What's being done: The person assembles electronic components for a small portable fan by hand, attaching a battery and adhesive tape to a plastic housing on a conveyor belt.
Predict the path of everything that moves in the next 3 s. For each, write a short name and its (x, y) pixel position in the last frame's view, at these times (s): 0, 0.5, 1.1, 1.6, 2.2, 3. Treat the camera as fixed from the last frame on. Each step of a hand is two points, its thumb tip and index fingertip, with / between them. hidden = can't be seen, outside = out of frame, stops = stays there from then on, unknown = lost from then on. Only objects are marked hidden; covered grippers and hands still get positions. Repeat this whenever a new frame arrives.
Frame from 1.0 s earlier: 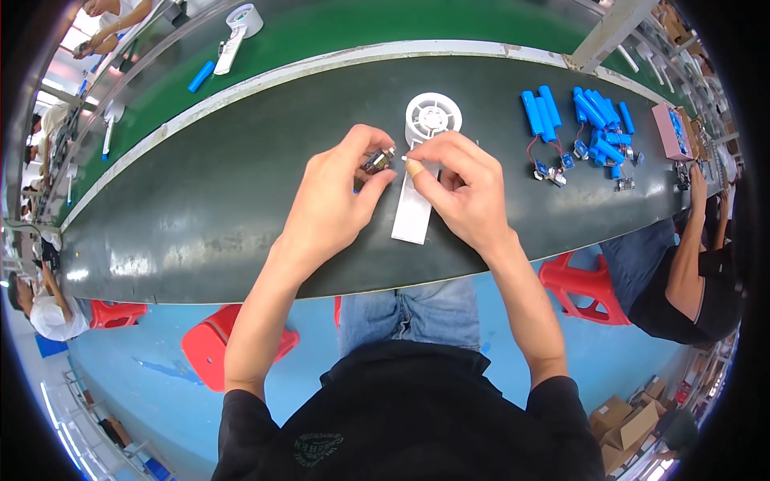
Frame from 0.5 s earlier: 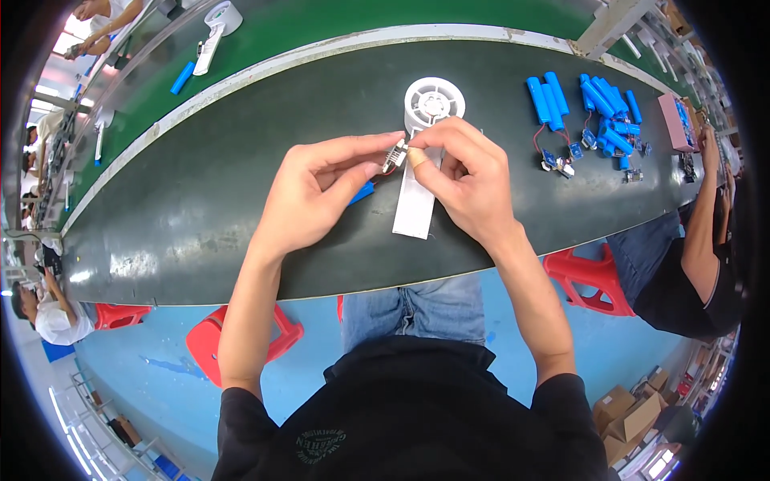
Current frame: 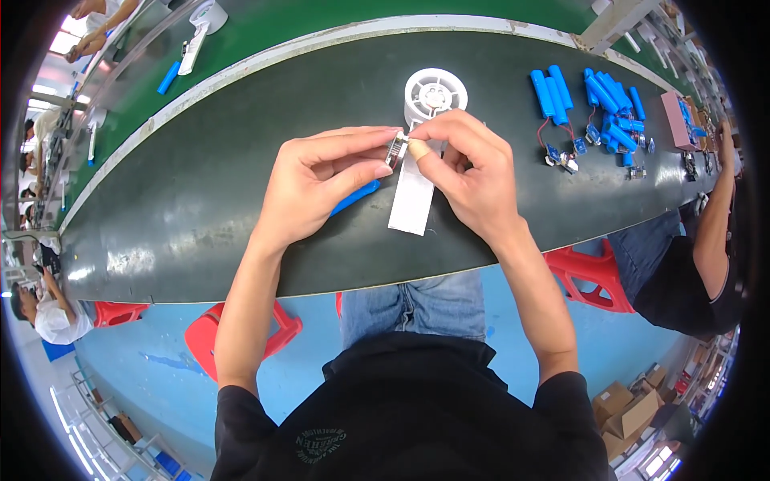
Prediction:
small circuit board with wired blue battery: (395, 152) (400, 154) (399, 164) (396, 161) (398, 160) (394, 169)
white plastic fan housing: (421, 150) (428, 153) (428, 160) (426, 161) (426, 160) (423, 167)
left hand: (381, 170)/(393, 132) (386, 172)/(402, 139) (383, 180)/(406, 152) (377, 174)/(401, 149) (378, 175)/(402, 150) (378, 185)/(402, 159)

